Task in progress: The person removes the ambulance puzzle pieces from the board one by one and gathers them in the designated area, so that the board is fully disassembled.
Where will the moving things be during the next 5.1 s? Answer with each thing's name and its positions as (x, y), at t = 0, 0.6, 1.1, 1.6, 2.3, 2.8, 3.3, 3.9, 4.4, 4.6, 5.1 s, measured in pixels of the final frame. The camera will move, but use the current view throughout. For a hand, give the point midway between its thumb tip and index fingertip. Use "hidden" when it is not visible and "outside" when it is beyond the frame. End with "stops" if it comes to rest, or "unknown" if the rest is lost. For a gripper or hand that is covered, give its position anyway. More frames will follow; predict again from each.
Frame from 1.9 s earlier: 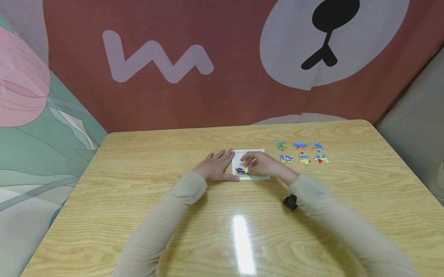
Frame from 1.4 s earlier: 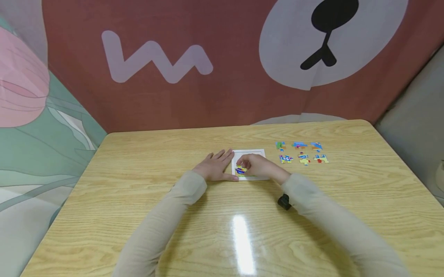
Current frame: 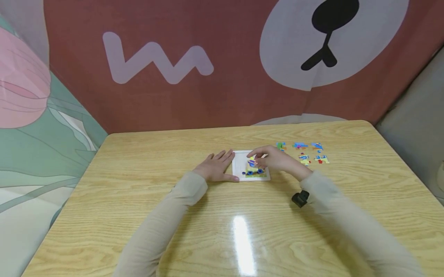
yellow puzzle piece with dark blue stripe: (253, 164) (276, 158) (286, 162) (289, 169) (290, 173) stops
right hand: (254, 159) (279, 153) (292, 157) (294, 164) (294, 167) (295, 168) (282, 161) (256, 171) (253, 174) stops

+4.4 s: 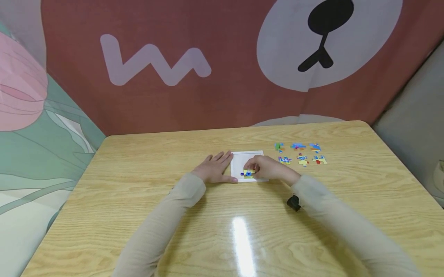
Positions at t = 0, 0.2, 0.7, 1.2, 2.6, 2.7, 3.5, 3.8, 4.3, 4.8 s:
yellow puzzle piece with blue wheel and side tabs: (248, 174) (249, 174) (249, 173) (249, 173) (304, 168) (306, 171) (309, 175) stops
right hand: (252, 175) (251, 174) (251, 174) (251, 172) (312, 166) (314, 168) (316, 170) (317, 169) (317, 169) (313, 166)

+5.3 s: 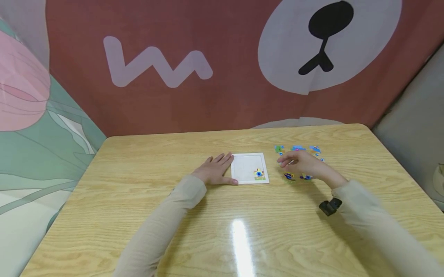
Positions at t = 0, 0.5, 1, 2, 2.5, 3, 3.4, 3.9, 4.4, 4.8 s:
yellow corner puzzle piece with blue wheel: (259, 175) (259, 175) (259, 174) (258, 175) (259, 174) (260, 173) (261, 171) (267, 167) (282, 163) (296, 163)
right hand: (283, 167) (263, 169) (260, 175) (260, 177) (261, 173) (262, 172) (263, 168) (270, 165) (284, 160) (298, 158)

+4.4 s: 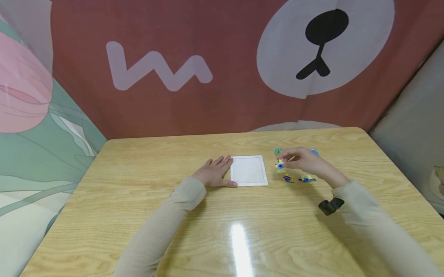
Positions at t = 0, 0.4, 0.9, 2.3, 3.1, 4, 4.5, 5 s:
yellow corner puzzle piece with blue wheel: (280, 165) (295, 165) (306, 166) (325, 174) (326, 177) stops
right hand: (282, 162) (296, 160) (309, 162) (331, 172) stops

